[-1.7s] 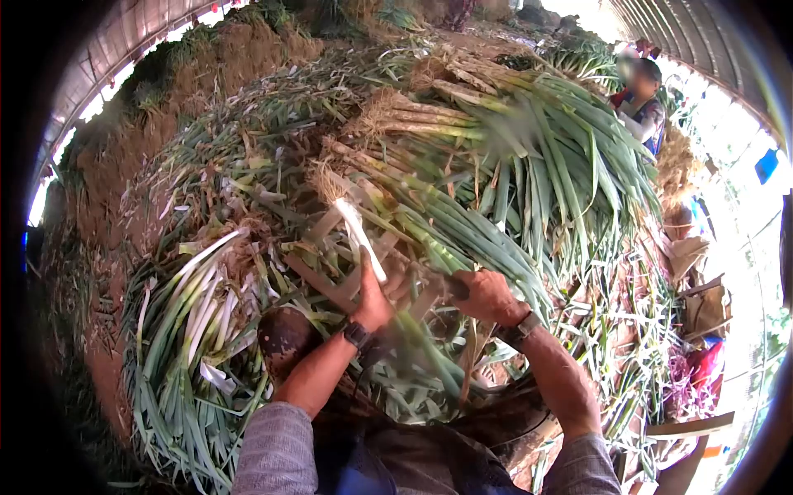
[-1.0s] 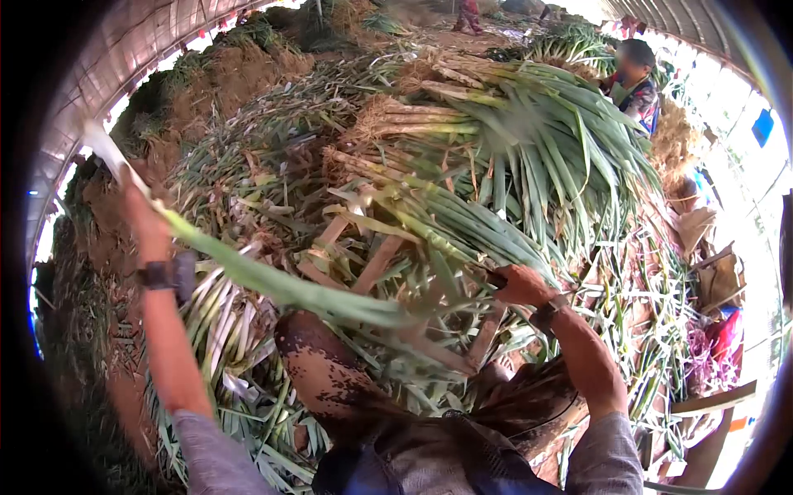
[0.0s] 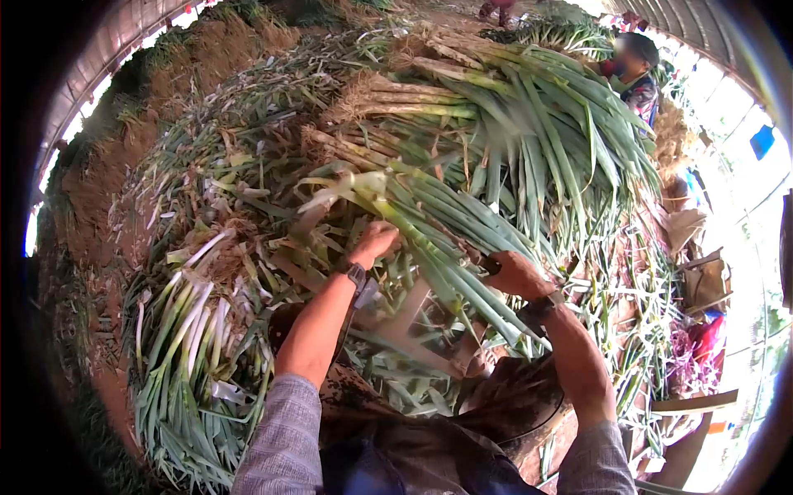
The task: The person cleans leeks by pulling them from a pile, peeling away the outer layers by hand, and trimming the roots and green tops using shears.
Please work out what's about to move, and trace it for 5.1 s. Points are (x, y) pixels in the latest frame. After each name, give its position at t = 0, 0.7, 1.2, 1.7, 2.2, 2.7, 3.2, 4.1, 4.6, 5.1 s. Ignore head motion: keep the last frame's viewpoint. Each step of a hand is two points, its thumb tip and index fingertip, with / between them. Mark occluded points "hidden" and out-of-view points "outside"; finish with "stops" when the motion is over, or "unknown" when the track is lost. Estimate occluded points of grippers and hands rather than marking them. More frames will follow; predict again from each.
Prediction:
dark-handled trimming blade: (477, 257) (496, 278) (488, 294) (509, 298) (510, 292) (500, 281) (491, 278) (471, 258) (485, 272) (470, 260)
thick leafy leek: (424, 245) (435, 257) (428, 274) (430, 280) (444, 284) (449, 278) (451, 273) (459, 284) (456, 282) (449, 280)
left hand: (398, 224)/(400, 226) (431, 249)/(429, 249) (421, 258)/(427, 267) (427, 257)/(430, 253) (407, 208)/(421, 207) (387, 200)/(422, 200) (416, 221)/(432, 218) (404, 220)/(448, 227) (384, 200)/(404, 200) (374, 199)/(395, 197)
right hand: (486, 281)/(489, 269) (508, 289)/(505, 280) (500, 302)/(497, 293) (517, 304)/(515, 294) (520, 302)/(520, 288) (509, 287)/(510, 274) (500, 285)/(501, 269) (482, 268)/(483, 249) (491, 283)/(492, 267) (479, 275)/(477, 256)

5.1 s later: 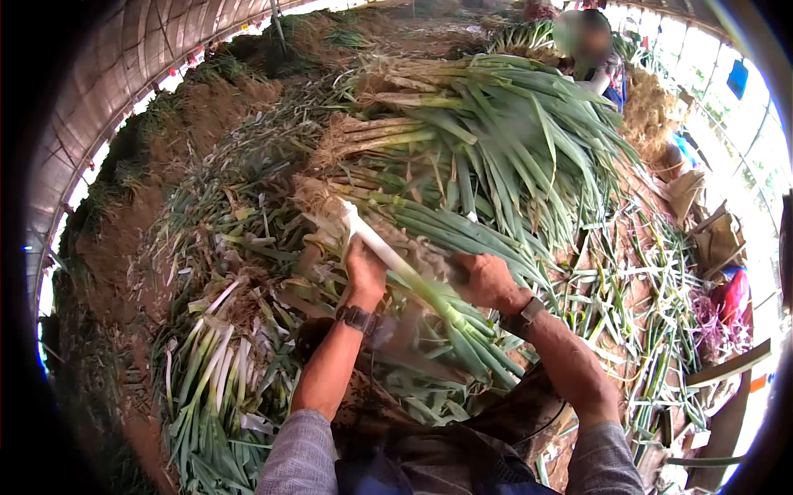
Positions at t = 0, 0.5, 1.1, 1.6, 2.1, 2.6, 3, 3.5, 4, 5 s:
dark-handled trimming blade: (444, 267) (447, 282) (428, 274) (468, 264) (455, 296) (478, 302) (462, 295) (459, 285) (472, 272) (494, 293)
thick leafy leek: (419, 286) (418, 287) (414, 266) (454, 248) (397, 299) (144, 250) (152, 344) (199, 350) hidden hidden
long thin leek: hidden hidden hidden hidden hidden hidden hidden (405, 220) (405, 220) (417, 275)
stout leek with roots: hidden hidden hidden hidden hidden hidden hidden (412, 210) (412, 210) (431, 263)
left hand: (353, 228)/(372, 224) (343, 214)/(352, 220) (312, 191)/(309, 201) (231, 206)/(237, 212) (344, 248)/(376, 241) (67, 211)/(92, 196) (145, 295)/(137, 294) (430, 264)/(430, 272) (387, 205)/(386, 211) (403, 249)/(403, 252)
right hand: (454, 279)/(451, 262) (456, 296)/(453, 272) (432, 283)/(440, 276) (476, 278)/(483, 268) (465, 308)/(465, 289) (489, 318)/(494, 304) (472, 311)/(478, 296) (464, 300)/(473, 287) (484, 289)/(490, 281) (506, 308)/(504, 292)

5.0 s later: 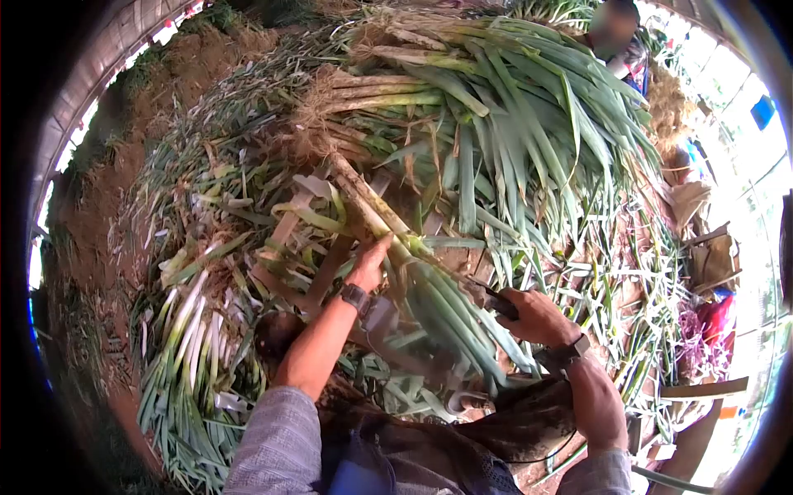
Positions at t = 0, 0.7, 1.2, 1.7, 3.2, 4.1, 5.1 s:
dark-handled trimming blade: (487, 296) (459, 291) (470, 305) (450, 312) (473, 289) (483, 293) (461, 288)
long thin leek: (401, 255) (384, 263) (387, 261) (360, 261) (367, 281) (379, 275) (374, 262)
stout leek with roots: (419, 247) (410, 257) (410, 257) (410, 257) (410, 257) (406, 255) (386, 257)
left hand: (389, 227)/(389, 229) (343, 228)/(340, 225) (358, 213)/(358, 217) (320, 199)/(332, 201) (362, 225)/(367, 226) (373, 214)/(379, 214) (358, 203)/(362, 202)
right hand: (499, 315)/(499, 295) (475, 306)/(474, 291) (481, 322)/(476, 306) (470, 323)/(466, 304) (488, 315)/(489, 302) (497, 315)/(491, 298) (476, 297)/(471, 285)

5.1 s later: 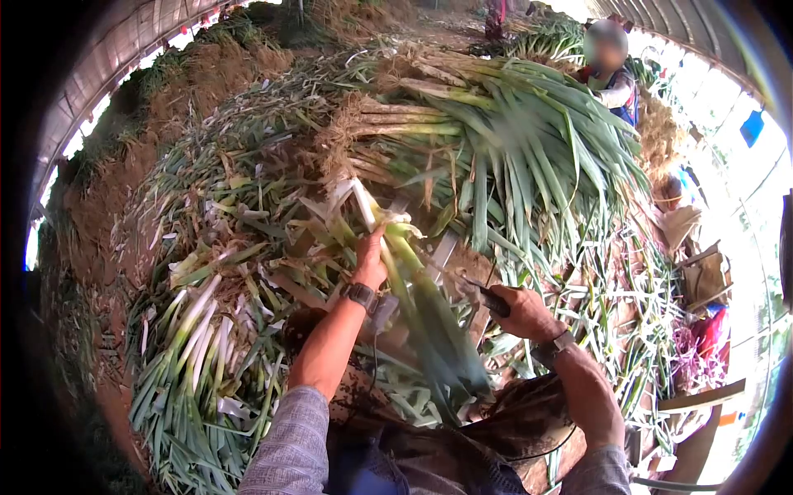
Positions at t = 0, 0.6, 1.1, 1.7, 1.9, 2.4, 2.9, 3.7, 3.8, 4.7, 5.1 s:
dark-handled trimming blade: (480, 293) (473, 283) (478, 281) (467, 283) (478, 286) (483, 286) (486, 265) (466, 270) (467, 272) (472, 276) (482, 271)
long thin leek: (394, 275) (402, 274) (409, 282) (401, 287) (406, 291) (413, 284) (417, 272) (408, 286) (408, 287) (404, 285) (413, 283)
stout leek with roots: (413, 265) (426, 261) (438, 274) (447, 270) (452, 278) (452, 281) (447, 275) (441, 282) (440, 282) (431, 284) (439, 289)
left hand: (385, 218)/(388, 218) (397, 224)/(401, 220) (404, 232)/(410, 229) (402, 234)/(408, 238) (409, 239)/(412, 239) (408, 225)/(409, 226) (411, 218)/(422, 215) (397, 223)/(410, 224) (394, 222)/(408, 221) (395, 221)/(398, 219) (404, 224)/(415, 220)
right hand: (493, 301)/(488, 291) (483, 297)/(482, 277) (487, 295)/(487, 274) (483, 296)/(482, 283) (495, 302)/(492, 291) (496, 304)/(496, 290) (496, 279)/(497, 262) (481, 283)/(478, 268) (481, 289)/(477, 272) (477, 292)/(477, 269) (487, 291)/(484, 266)

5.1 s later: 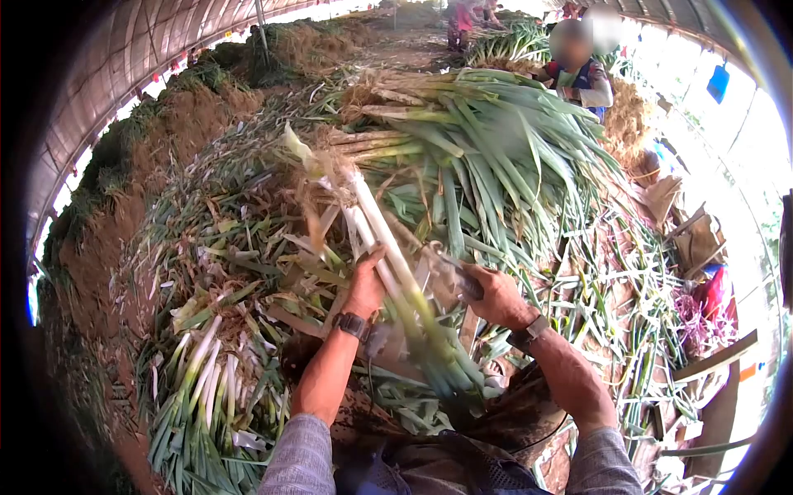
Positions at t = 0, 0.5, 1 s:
dark-handled trimming blade: (457, 276) (442, 279) (449, 330)
long thin leek: (396, 297) (398, 302) (343, 294)
stout leek with roots: (419, 298) (415, 299) (353, 288)
left hand: (380, 244)/(390, 239) (382, 246)/(383, 243) (286, 214)/(299, 221)
right hand: (466, 293)/(459, 270) (452, 294)/(448, 276) (471, 334)/(463, 318)

